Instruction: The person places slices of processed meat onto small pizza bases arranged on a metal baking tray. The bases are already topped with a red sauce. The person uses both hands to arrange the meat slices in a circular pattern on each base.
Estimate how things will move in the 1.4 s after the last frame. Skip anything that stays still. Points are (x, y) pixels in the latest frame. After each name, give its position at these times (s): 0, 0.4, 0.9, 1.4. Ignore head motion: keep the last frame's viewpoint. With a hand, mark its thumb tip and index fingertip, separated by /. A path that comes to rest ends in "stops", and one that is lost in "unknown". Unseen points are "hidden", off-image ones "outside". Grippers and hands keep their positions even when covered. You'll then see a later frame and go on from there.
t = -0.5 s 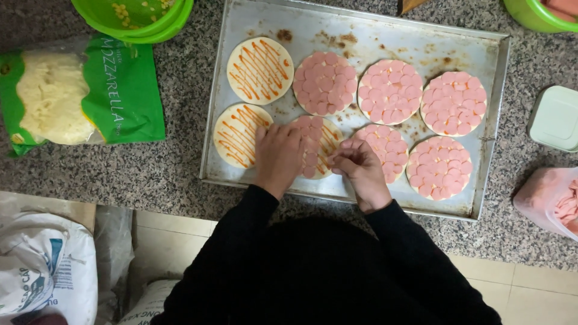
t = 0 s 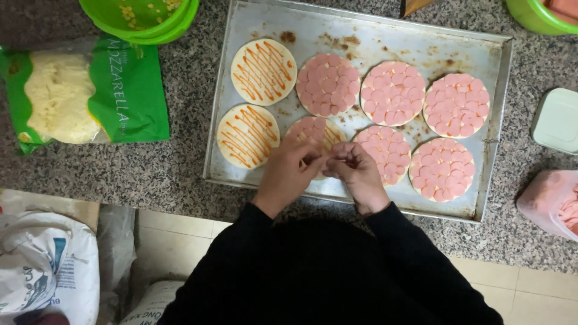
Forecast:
pink meat slice: (323, 162) (290, 149) (299, 151) (301, 151)
left hand: (327, 157)/(318, 155) (292, 153)/(286, 154) (306, 155)/(298, 158) (308, 151)/(296, 160)
right hand: (327, 161)/(331, 150) (332, 157)/(332, 149) (337, 153)/(333, 151) (336, 154)/(331, 152)

